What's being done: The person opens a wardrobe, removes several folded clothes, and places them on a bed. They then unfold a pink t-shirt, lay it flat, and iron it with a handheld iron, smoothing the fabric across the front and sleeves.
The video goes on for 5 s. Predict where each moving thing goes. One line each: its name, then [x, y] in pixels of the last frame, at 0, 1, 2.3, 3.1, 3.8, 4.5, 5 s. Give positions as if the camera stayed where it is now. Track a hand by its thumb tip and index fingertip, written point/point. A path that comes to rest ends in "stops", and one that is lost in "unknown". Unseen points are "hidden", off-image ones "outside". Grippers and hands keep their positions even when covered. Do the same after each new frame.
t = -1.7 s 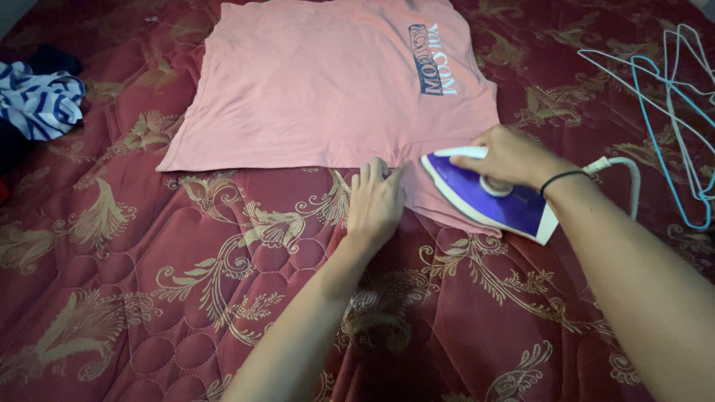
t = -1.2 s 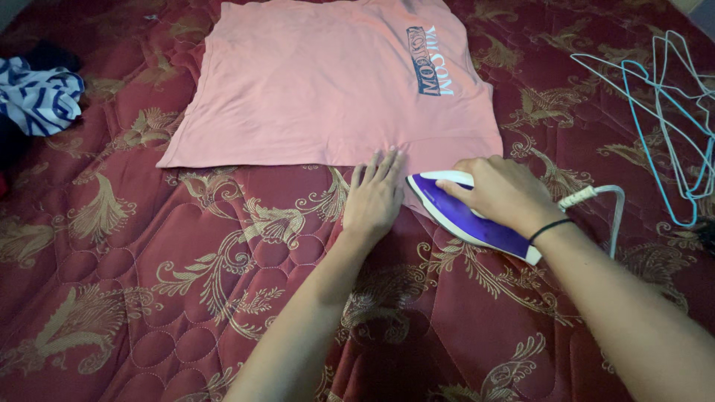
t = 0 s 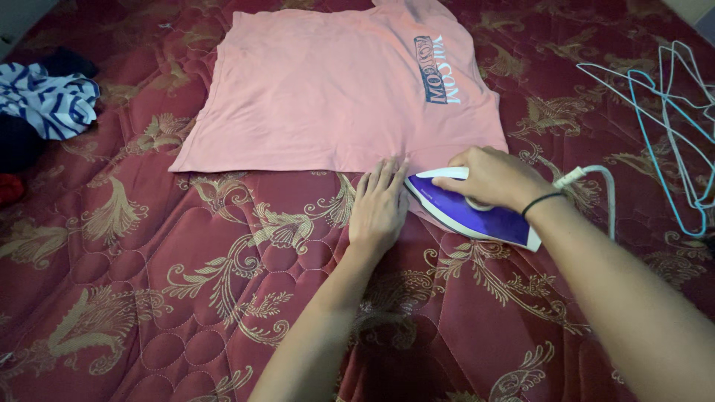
purple and white clothes iron: [474, 209] [455, 187] [489, 162] [485, 178] [492, 197] [471, 215] [444, 178]
left hand: [404, 192]/[403, 160] [402, 190]/[396, 153] [401, 182]/[410, 146] [410, 190]/[412, 153] [394, 190]/[399, 153] stops
right hand: [437, 184]/[458, 187] [425, 153]/[445, 153] [469, 124]/[487, 125] [463, 142]/[485, 141] [454, 171]/[472, 173] [438, 184]/[459, 180] [419, 142]/[440, 139]

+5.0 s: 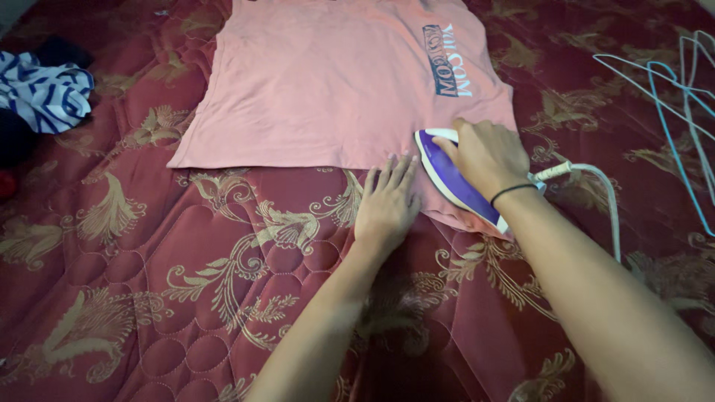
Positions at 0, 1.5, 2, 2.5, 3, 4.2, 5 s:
purple and white clothes iron: [460, 179] [457, 163] [455, 172] [483, 143] [505, 181] [515, 161] [497, 129]
left hand: [418, 197]/[412, 157] [420, 166]/[410, 132] [421, 171]/[411, 134] [420, 170]/[410, 133] [435, 160]/[432, 127] [442, 167]/[437, 131] [438, 166]/[433, 131]
right hand: [435, 141]/[456, 138] [434, 127]/[443, 126] [434, 136]/[449, 132] [464, 106]/[477, 105] [479, 146]/[489, 144] [486, 127]/[495, 124] [480, 91]/[500, 90]

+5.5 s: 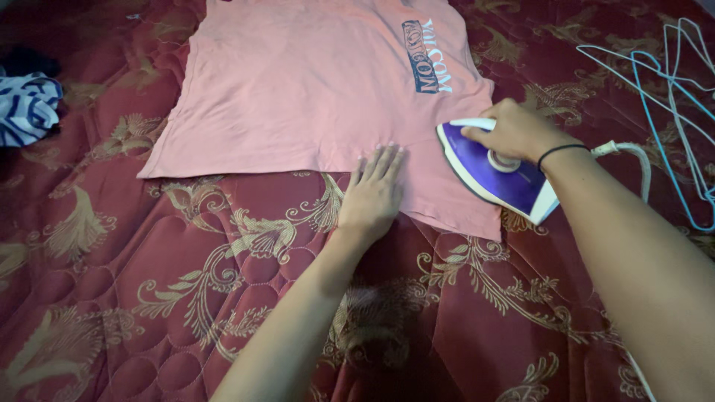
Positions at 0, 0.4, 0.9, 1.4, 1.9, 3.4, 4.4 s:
purple and white clothes iron: [497, 170] [491, 200] [478, 161] [482, 206] [457, 200] [391, 139] [370, 147]
left hand: [399, 187]/[401, 147] [389, 192]/[402, 157] [389, 188]/[392, 155] [390, 195]/[386, 161] [388, 195]/[375, 164] [319, 159]/[317, 128] [194, 164]/[170, 138]
right hand: [465, 135]/[479, 129] [452, 174]/[469, 173] [447, 130]/[469, 126] [439, 183]/[455, 183] [421, 170]/[443, 162] [347, 122]/[369, 121] [328, 133]/[363, 144]

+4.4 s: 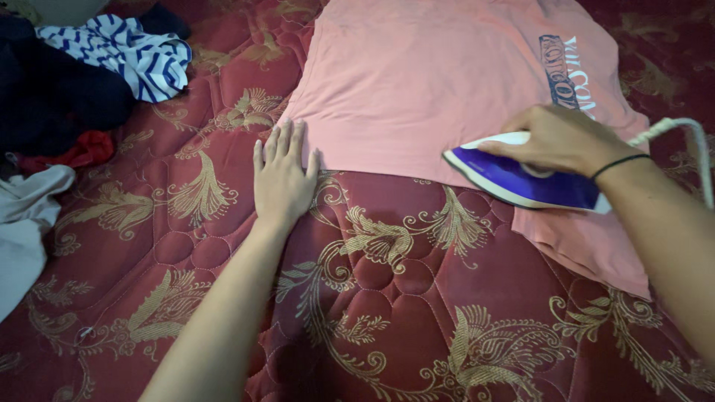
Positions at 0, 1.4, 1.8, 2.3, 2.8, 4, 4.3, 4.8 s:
purple and white clothes iron: [527, 173] [398, 152] [419, 154] [438, 165] [376, 134] [350, 128] [352, 135] [340, 160]
left hand: [316, 153]/[297, 120] [309, 154]/[290, 121] [284, 153]/[268, 124] [274, 160]/[267, 127] [277, 159]/[271, 133] [297, 155]/[271, 128] [284, 160]/[261, 121] [280, 163]/[258, 119]
right hand: [481, 148]/[511, 166] [349, 132]/[386, 139] [369, 134]/[403, 132] [390, 143]/[423, 150] [334, 113]/[369, 106] [307, 105]/[343, 100] [303, 113]/[351, 107] [291, 148]/[324, 133]

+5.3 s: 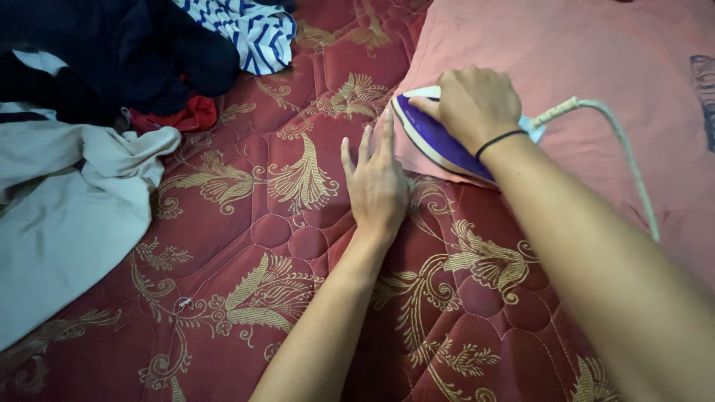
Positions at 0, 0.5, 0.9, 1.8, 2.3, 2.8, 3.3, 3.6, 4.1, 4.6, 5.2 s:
purple and white clothes iron: [452, 135] [516, 155] [477, 162] [573, 194] [556, 180] [556, 168] [560, 188] [548, 161] [600, 167] [666, 214] [651, 182]
left hand: [390, 163]/[385, 114] [383, 158]/[375, 110] [390, 150]/[391, 107] [413, 157]/[407, 121] [463, 163]/[455, 124] [472, 165]/[457, 124] [481, 176]/[468, 132] [481, 176]/[467, 131] [482, 175]/[469, 131] [506, 193]/[495, 149] [561, 208]/[559, 199]
right hand: [410, 102]/[447, 97] [467, 129]/[506, 133] [428, 144]/[462, 141] [522, 174]/[553, 173] [513, 160]/[549, 152] [512, 140]/[540, 140] [513, 166]/[549, 153] [509, 133]/[545, 127] [548, 145]/[590, 132] [614, 190]/[635, 189] [606, 155]/[643, 147]

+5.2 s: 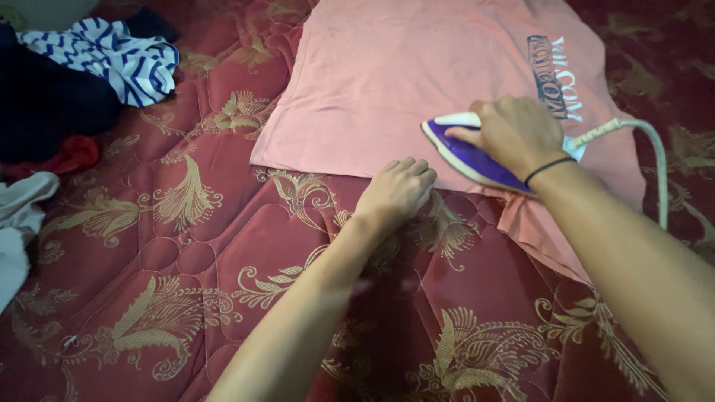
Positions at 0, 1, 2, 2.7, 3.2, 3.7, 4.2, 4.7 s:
purple and white clothes iron: [488, 153] [480, 176] [562, 147] [581, 217] [584, 195] [576, 192] [615, 268] [609, 254]
left hand: [427, 188]/[426, 181] [406, 170]/[391, 136] [408, 168]/[386, 131] [459, 197]/[472, 157] [453, 194]/[472, 172] [501, 199]/[477, 193] [501, 226]/[524, 183] [501, 231]/[503, 188]
right hand: [449, 136]/[480, 125] [435, 161]/[464, 150] [518, 125]/[555, 112] [536, 189]/[572, 198] [544, 162]/[580, 155] [540, 156]/[565, 149] [563, 231]/[584, 230] [563, 218]/[601, 210]

